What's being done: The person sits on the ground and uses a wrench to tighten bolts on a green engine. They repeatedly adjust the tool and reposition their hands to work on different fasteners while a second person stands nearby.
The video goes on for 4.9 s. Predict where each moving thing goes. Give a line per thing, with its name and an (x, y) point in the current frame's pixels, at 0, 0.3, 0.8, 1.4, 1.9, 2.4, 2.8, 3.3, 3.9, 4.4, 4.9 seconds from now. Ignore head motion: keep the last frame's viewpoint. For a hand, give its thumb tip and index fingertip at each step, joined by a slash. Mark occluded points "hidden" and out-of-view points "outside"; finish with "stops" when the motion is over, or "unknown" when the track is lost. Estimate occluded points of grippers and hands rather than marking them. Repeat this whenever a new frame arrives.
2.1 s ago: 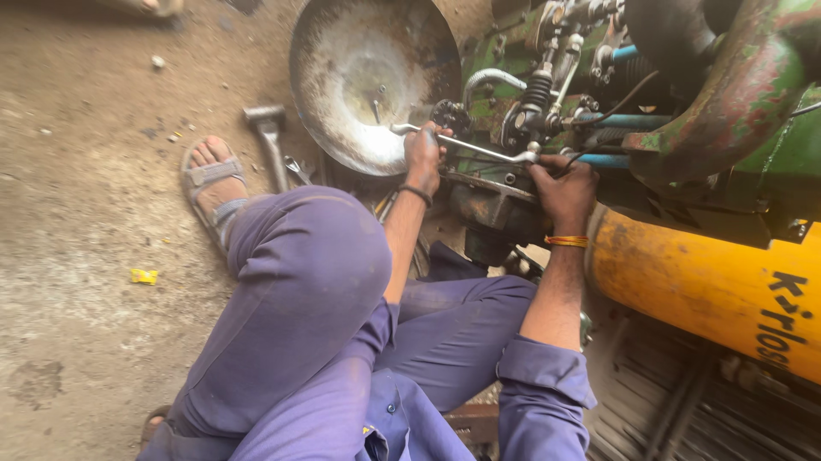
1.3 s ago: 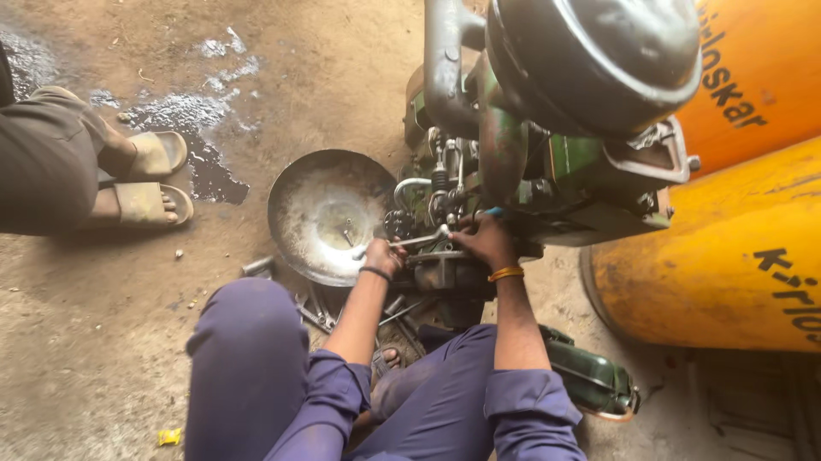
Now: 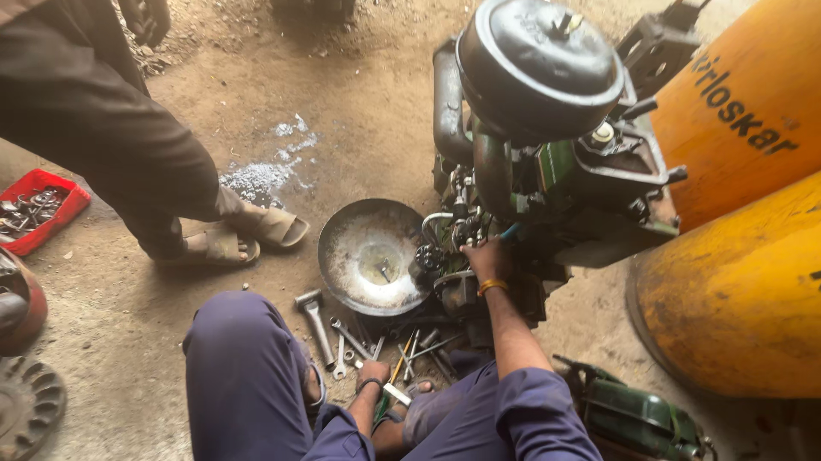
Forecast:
left hand: (385, 363)/(379, 366) (393, 362)/(384, 365) (398, 363)/(389, 368) (402, 365)/(393, 370) (410, 353)/(401, 360) (407, 366)/(396, 368) (402, 370)/(393, 371) (412, 276)/(412, 282) (445, 271)/(412, 242) (381, 368)/(374, 360) (391, 371)/(386, 368)
right hand: (455, 242)/(475, 245) (461, 238)/(485, 244) (466, 240)/(477, 254) (462, 242)/(476, 254) (467, 237)/(491, 229) (466, 245)/(484, 250) (468, 248)/(482, 254) (465, 246)/(482, 253) (462, 238)/(478, 240) (462, 244)/(484, 252) (470, 243)/(481, 246)

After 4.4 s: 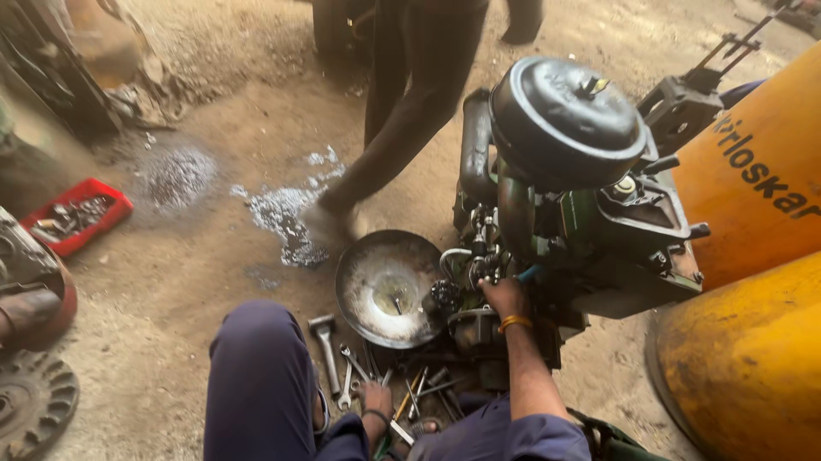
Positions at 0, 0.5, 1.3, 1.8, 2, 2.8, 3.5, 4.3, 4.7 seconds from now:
left hand: (385, 397)/(378, 387) (395, 401)/(390, 397) (423, 352)/(417, 354) (496, 285)/(490, 291) (496, 291)/(483, 288) (493, 295)/(483, 295) (492, 291)/(483, 294) (480, 286)/(471, 280) (487, 285)/(476, 290)
right hand: (475, 278)/(496, 288) (483, 276)/(494, 281) (472, 276)/(486, 301) (493, 275)/(495, 285) (493, 284)/(496, 286) (486, 281)/(497, 290) (484, 280)/(497, 287) (474, 272)/(488, 280) (484, 275)/(495, 288)

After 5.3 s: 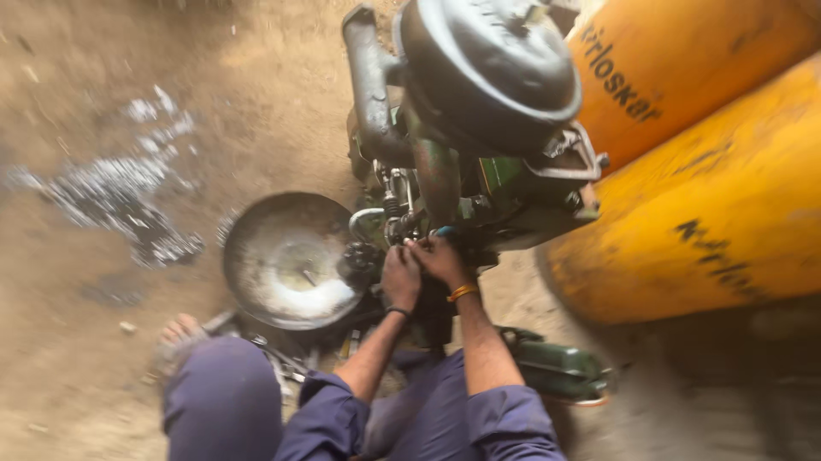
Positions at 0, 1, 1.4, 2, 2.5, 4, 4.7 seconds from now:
long silver ring wrench: (285, 360) (285, 360) (285, 360) (285, 360) (285, 360) hidden (306, 233)
short silver banjo bolt: (408, 242) (409, 248) (408, 247) (410, 246) (339, 271) (297, 264) (297, 264)
left hand: (409, 247)/(403, 249) (415, 256)/(405, 254) (415, 254)/(407, 256) (417, 255)/(409, 258) (346, 263)/(343, 270) (329, 385)/(322, 398) (328, 231)/(326, 225)

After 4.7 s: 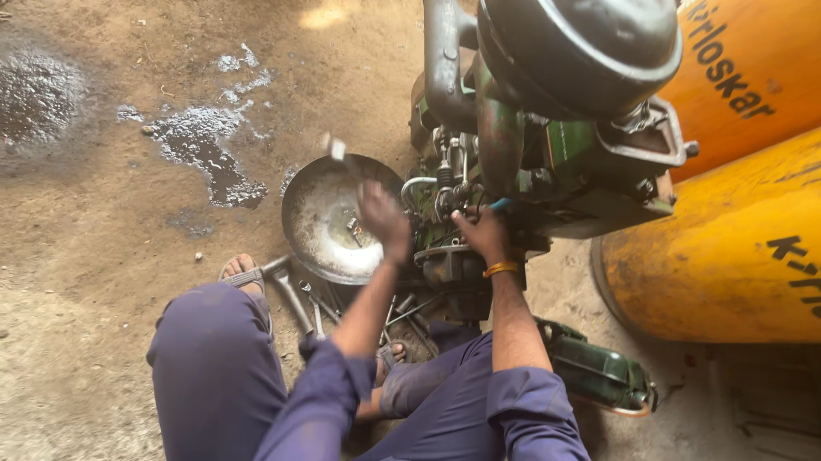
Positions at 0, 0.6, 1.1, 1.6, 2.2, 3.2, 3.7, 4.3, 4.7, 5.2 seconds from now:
long silver ring wrench: (366, 187) (373, 122) (393, 128) (415, 136) (408, 147) (402, 150) (406, 152) (415, 145) (440, 138) (420, 136)
left hand: (385, 191)/(383, 186) (392, 123)/(404, 140) (414, 131)/(432, 142) (438, 144)/(449, 151) (422, 154)/(436, 157) (366, 102)/(358, 109) (352, 144)/(369, 150) (421, 151)/(431, 156) (454, 143)/(459, 149) (426, 140)/(436, 144)
right hand: (455, 214)/(467, 211) (483, 204)/(490, 201) (488, 202)/(490, 197) (482, 201)/(483, 197) (480, 198)/(480, 195) (471, 189)/(473, 189) (471, 189)/(473, 190) (478, 196)/(478, 196) stops

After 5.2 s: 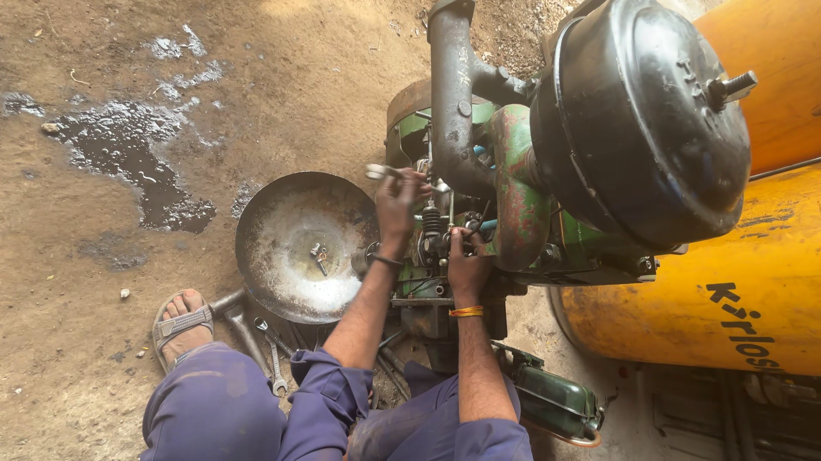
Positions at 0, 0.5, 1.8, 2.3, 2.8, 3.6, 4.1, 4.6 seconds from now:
long silver ring wrench: (408, 179) (406, 177) (382, 199) (415, 189) (383, 190) (406, 192) (404, 192) (366, 202)
left hand: (407, 173)/(417, 176) (402, 178)/(399, 174) (366, 189)/(386, 193) (425, 185)/(431, 188) (376, 182)/(394, 185) (413, 185)/(421, 191) (411, 187)/(421, 189) (352, 192)/(371, 200)

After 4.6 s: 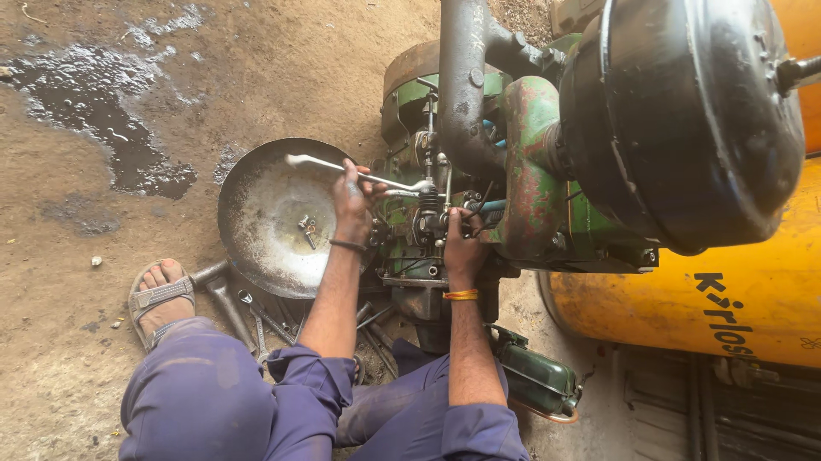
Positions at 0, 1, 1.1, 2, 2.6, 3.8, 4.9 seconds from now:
long silver ring wrench: (359, 174) (270, 316) (270, 316) hidden hidden hidden hidden
left hand: (345, 162)/(365, 171) (318, 316)/(309, 321) (328, 287)/(318, 291) (430, 162)/(419, 162) (423, 168)/(420, 170) (440, 171)/(431, 173) (439, 189)/(437, 178)
right hand: (455, 211)/(454, 212) (411, 202)/(428, 198) (413, 198)/(431, 191) (427, 207)/(435, 201) (434, 208)/(445, 198) (431, 203)/(443, 196) (432, 208)/(450, 196)

